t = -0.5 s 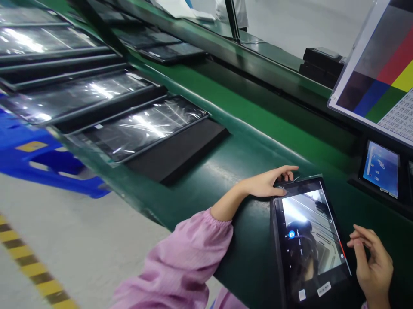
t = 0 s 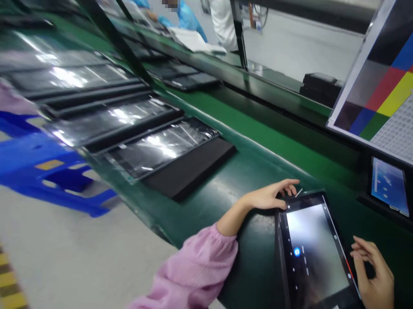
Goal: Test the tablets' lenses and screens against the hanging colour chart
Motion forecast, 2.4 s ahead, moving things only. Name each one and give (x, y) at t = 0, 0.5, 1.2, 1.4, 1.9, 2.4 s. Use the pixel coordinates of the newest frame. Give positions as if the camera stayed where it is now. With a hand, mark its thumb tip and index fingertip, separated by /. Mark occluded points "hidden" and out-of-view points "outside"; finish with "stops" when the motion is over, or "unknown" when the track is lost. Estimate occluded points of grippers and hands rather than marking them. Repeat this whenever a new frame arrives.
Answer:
left hand: (285, 208)/(301, 183) (285, 208)/(301, 184) (291, 207)/(302, 184) (292, 199)/(298, 185) (283, 192)/(271, 204) (285, 194)/(274, 201)

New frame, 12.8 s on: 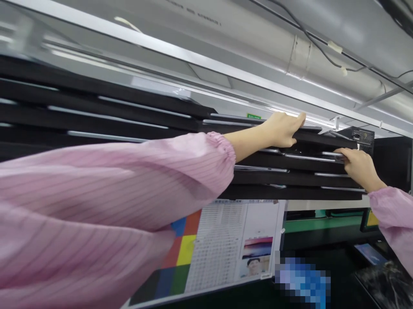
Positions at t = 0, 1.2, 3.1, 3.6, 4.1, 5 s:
black tablet in clear film: (316, 156) (325, 156) hidden hidden hidden hidden
black foam tray: (307, 137) (313, 141) hidden (310, 143) (316, 143) (317, 140)
right hand: (344, 157)/(332, 154) (365, 163)/(354, 161) (261, 145)/(250, 143) (241, 147)/(230, 150) (288, 161)/(277, 157) (298, 147)/(296, 147)

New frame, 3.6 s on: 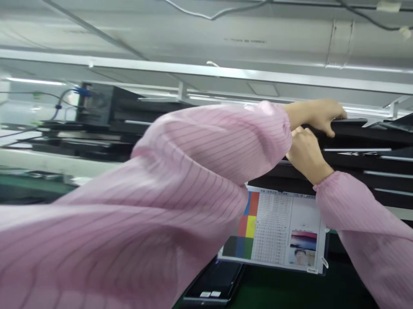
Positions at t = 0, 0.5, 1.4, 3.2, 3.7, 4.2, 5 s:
black tablet with two white labels: (216, 282) (216, 282) (216, 282) (216, 282) (216, 282) (216, 282) (270, 291)
black film-covered tablet with one white label: hidden hidden hidden (202, 286) (202, 286) (202, 286) (232, 287)
black foam tray: (355, 131) (363, 131) (365, 127) (345, 140) (345, 140) hidden hidden
left hand: (330, 135)/(341, 125) (328, 136)/(339, 124) (332, 133)/(341, 122) (269, 126)/(257, 127) (268, 127)/(264, 127) outside/(179, 306) (218, 297)/(222, 298)
right hand: (286, 140)/(278, 144) (330, 153)/(318, 149) (340, 138)/(338, 138) (393, 132)/(401, 140) unknown

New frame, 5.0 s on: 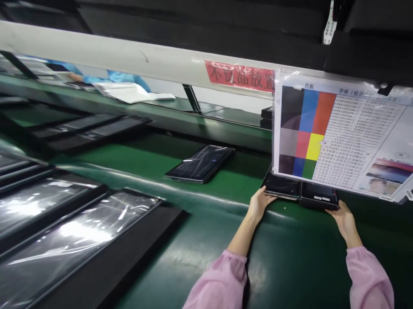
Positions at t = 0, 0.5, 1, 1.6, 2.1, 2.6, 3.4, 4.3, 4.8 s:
black tablet with two white labels: (319, 193) (337, 212) outside (342, 301) (363, 290) outside outside outside outside
black film-covered tablet with one white label: (283, 185) (263, 212) outside stops
left hand: (269, 186)/(271, 186) (227, 239)/(234, 238) outside outside/(300, 308) outside/(291, 272) outside outside outside outside
right hand: (338, 199)/(335, 200) (368, 243)/(357, 231) outside/(380, 305) (367, 264)/(353, 254) outside outside outside outside outside

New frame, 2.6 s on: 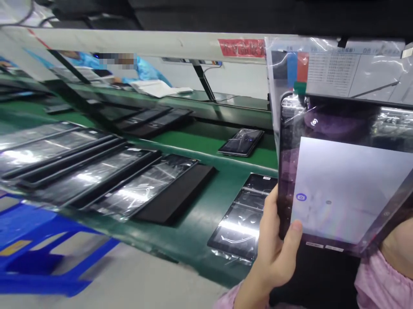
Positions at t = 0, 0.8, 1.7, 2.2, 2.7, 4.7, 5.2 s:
black tablet with two white labels: (348, 179) (349, 183) (345, 184) (345, 183) (340, 203) (306, 223) hidden
left hand: (293, 218)/(285, 183) (292, 206)/(300, 201) (289, 205)/(297, 202) (289, 205)/(296, 200) (299, 204)/(305, 201) unknown

